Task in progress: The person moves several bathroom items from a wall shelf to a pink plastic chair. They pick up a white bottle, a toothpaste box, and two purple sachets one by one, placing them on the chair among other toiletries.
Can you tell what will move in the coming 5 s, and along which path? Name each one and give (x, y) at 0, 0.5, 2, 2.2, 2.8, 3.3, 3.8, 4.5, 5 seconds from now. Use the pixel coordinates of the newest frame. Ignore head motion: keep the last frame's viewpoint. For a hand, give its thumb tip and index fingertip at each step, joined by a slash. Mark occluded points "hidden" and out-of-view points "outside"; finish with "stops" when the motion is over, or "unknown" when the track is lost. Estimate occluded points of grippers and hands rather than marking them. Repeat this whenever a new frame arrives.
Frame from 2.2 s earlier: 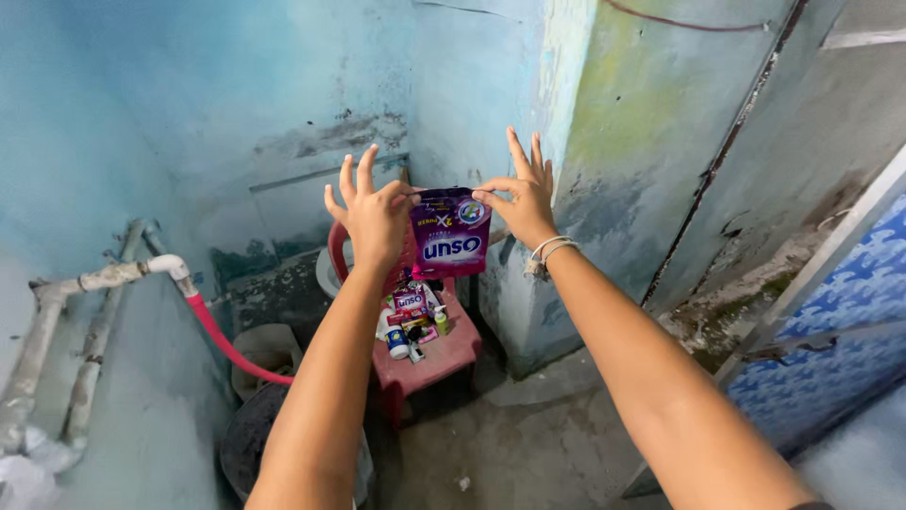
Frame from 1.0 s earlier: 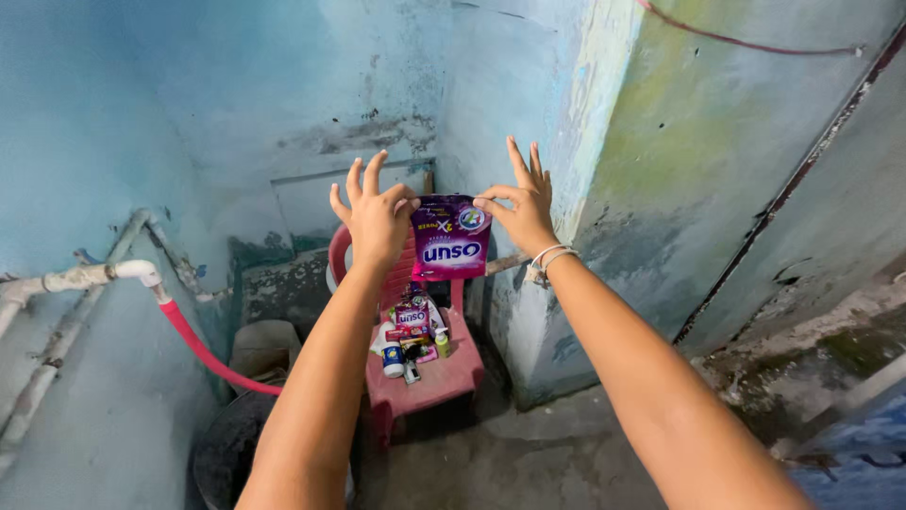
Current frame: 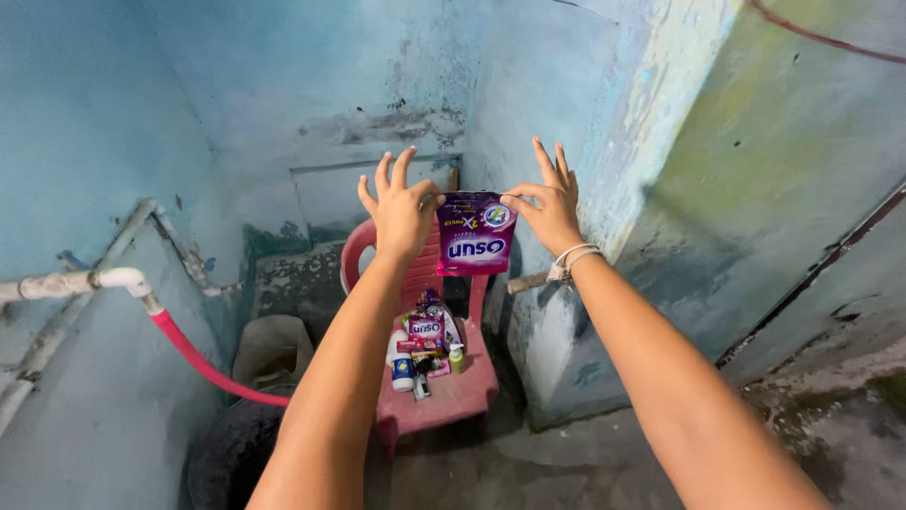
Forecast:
purple Osun sachet: (474, 235) (458, 205) (468, 207) (463, 201) (438, 202) (441, 212) (441, 232) (435, 249) (433, 247)
left hand: (442, 201)/(437, 198) (431, 181)/(427, 179) (435, 198)/(435, 194) (431, 197)/(431, 191) (414, 200)/(413, 196) (416, 211)/(417, 206) (420, 239)/(421, 236) (417, 263)/(419, 260) (415, 258)/(413, 251)
right hand: (503, 203)/(508, 201) (489, 185)/(493, 184) (483, 194)/(492, 189) (480, 193)/(489, 189) (462, 197)/(469, 192) (460, 207)/(467, 201) (457, 231)/(461, 227) (451, 258)/(456, 253) (450, 251)/(451, 247)

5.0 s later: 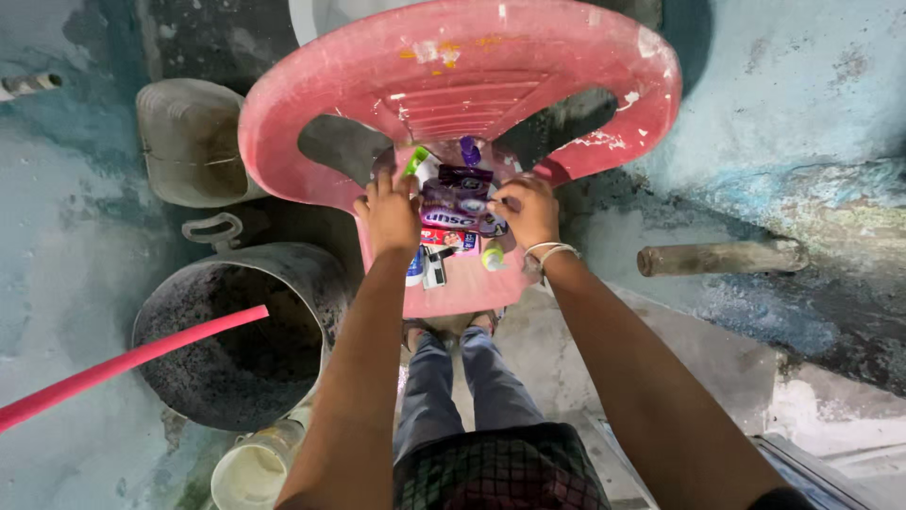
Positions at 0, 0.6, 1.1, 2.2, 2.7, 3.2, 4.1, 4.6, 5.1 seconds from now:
purple Osun sachet: (456, 203) (456, 259) (456, 259) (456, 259) (456, 259) (456, 259) hidden hidden hidden
left hand: (415, 203)/(415, 186) (385, 237)/(372, 206) (358, 255)/(351, 209) (22, 90)/outside outside outside outside outside outside
right hand: (491, 206)/(498, 197) (509, 224)/(524, 206) (569, 241)/(589, 224) outside outside outside outside outside outside

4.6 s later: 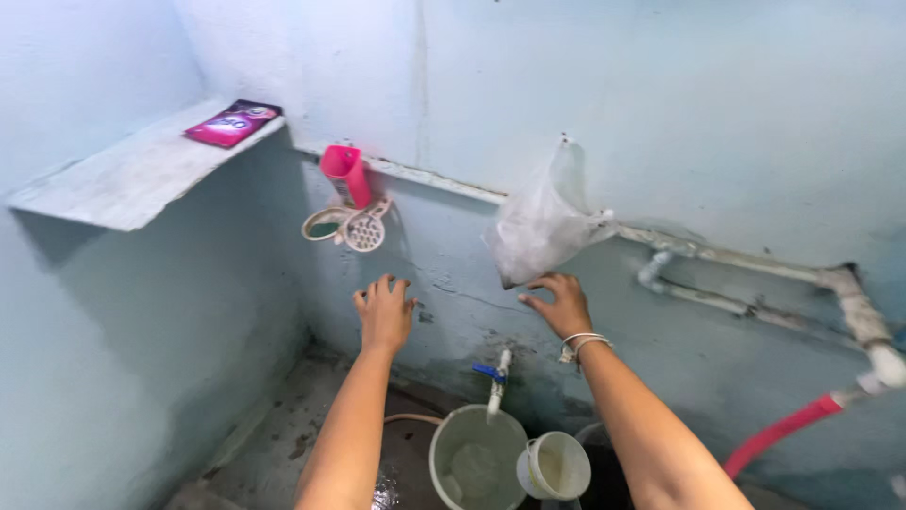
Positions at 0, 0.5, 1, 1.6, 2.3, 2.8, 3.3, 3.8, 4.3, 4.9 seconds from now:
purple Osun sachet: (234, 123) (234, 123) (234, 123) (234, 123) (234, 123) (211, 116) (157, 148) (157, 158) (136, 161) (138, 172)
left hand: (413, 303)/(407, 285) (321, 320)/(308, 305) (227, 293)/(216, 283) (145, 205)/(126, 184) (154, 171)/(145, 155) (117, 156)/(102, 148) (94, 152)/(94, 161) (103, 157)/(93, 160) (90, 165)/(30, 141) (89, 160)/(64, 164)
right hand: (522, 300)/(533, 289) (414, 294)/(419, 276) (338, 262)/(350, 250) (262, 227)/(272, 215) (195, 136)/(203, 129) (168, 126)/(171, 124) (95, 135)/(105, 135) (134, 137)/(155, 128) (109, 144)/(122, 120) (120, 142)/(125, 137)

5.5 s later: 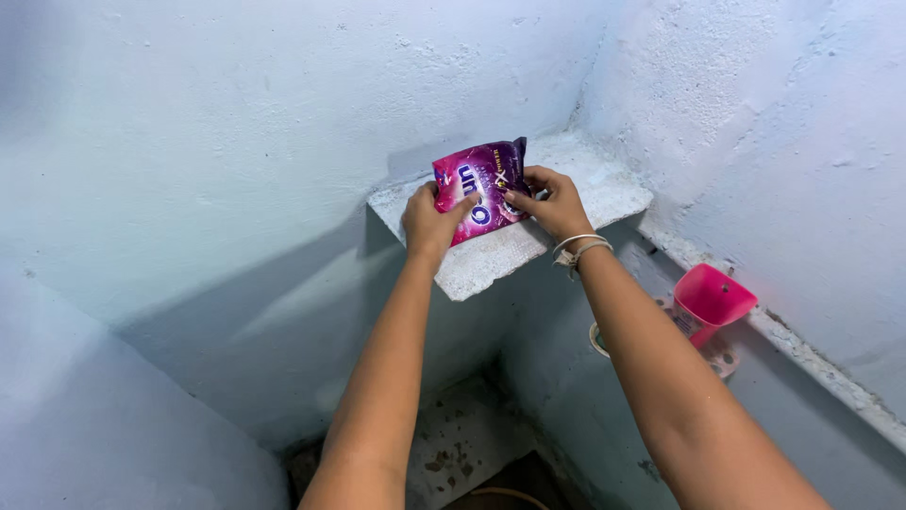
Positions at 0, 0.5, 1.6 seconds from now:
purple Osun sachet: (481, 190) (490, 181) (505, 182)
left hand: (474, 196)/(446, 188) (484, 213)/(454, 183) (493, 205)/(471, 187)

